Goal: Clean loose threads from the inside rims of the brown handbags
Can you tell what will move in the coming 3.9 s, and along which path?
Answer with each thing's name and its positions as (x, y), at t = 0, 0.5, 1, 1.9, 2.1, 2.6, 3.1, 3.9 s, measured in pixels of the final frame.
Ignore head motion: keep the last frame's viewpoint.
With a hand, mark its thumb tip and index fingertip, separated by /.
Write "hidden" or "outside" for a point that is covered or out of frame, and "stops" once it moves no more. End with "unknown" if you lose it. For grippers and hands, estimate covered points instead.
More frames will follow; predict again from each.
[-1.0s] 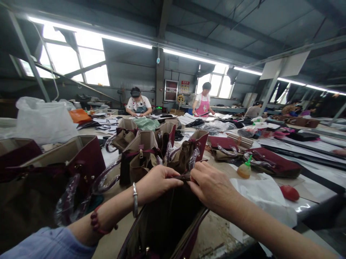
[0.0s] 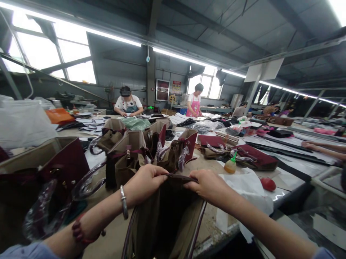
burgundy handbag with brown lining: (165, 219) (169, 215) (166, 218) (162, 216) (158, 216) (173, 215) (176, 213) outside
left hand: (168, 177)/(173, 178) (171, 176)/(175, 178) (169, 177)/(173, 181) (169, 175)/(173, 181) (169, 174)/(171, 178) (176, 172)/(178, 176) (177, 172)/(177, 176) (195, 187)/(191, 192)
right hand: (188, 185)/(189, 186) (192, 185)/(189, 186) (182, 183)/(181, 177) (183, 178)/(183, 184) (181, 176)/(183, 183) (187, 182)/(189, 183) (189, 181)/(194, 189) (206, 193)/(212, 205)

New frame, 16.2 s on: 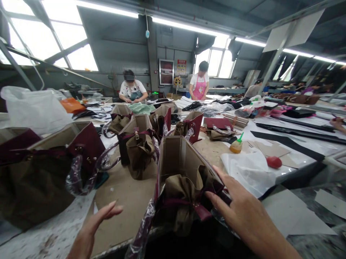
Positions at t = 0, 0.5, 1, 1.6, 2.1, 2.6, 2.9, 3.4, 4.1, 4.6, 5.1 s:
burgundy handbag with brown lining and gold zipper: (184, 189) (187, 181) (187, 180) (182, 184) (191, 178) (198, 173) (199, 171) (198, 171) (194, 172) (192, 174) (191, 172)
right hand: (211, 190)/(213, 166) (216, 188)/(210, 171) (223, 186)/(211, 174) (205, 180)/(197, 161) (211, 165)/(210, 173) (221, 163)/(221, 172) (221, 162)/(222, 172) (220, 162)/(221, 173) (217, 160)/(219, 172) (216, 158)/(209, 162) (210, 157)/(216, 169)

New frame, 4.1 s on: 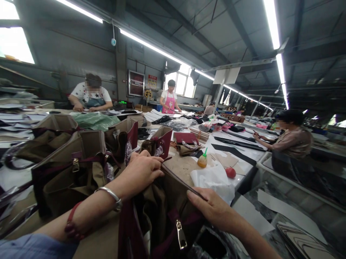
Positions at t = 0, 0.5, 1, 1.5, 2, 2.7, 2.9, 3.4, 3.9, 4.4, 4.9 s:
left hand: (164, 172)/(157, 176) (164, 172)/(159, 174) (164, 170)/(159, 172) (164, 169)/(159, 171) (161, 169)/(155, 171) (158, 164)/(154, 165) (160, 164)/(156, 165) (161, 163)/(156, 164) (161, 161)/(155, 164) stops
right hand: (188, 192)/(191, 207) (187, 191)/(180, 194) (181, 189)/(187, 203) (177, 187)/(183, 197) (180, 186)/(190, 197) (182, 185)/(188, 196) (182, 185)/(187, 196) (182, 185)/(185, 195) (181, 182)/(182, 189) (177, 173)/(181, 181) (178, 173)/(182, 181)

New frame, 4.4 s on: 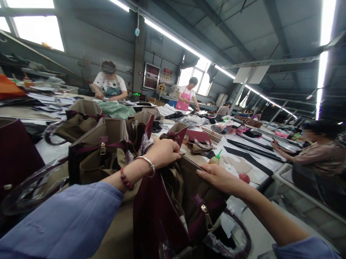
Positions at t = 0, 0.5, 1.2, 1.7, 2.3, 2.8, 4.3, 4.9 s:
burgundy handbag with brown lining and gold zipper: (176, 207) (177, 209) (178, 197) (178, 198) (177, 200) (178, 199) (179, 204) (178, 206)
left hand: (180, 155)/(174, 158) (181, 155)/(176, 158) (181, 154)/(178, 158) (180, 153)/(177, 156) (182, 153)/(179, 156) (183, 153)/(180, 157) (177, 154)/(172, 158) (173, 159)/(169, 154)
right hand: (197, 172)/(200, 180) (198, 171)/(201, 180) (196, 169)/(199, 176) (188, 161)/(193, 168) (212, 176)/(206, 178) (210, 176)/(212, 185) (185, 163)/(182, 167) (179, 160)/(179, 166)

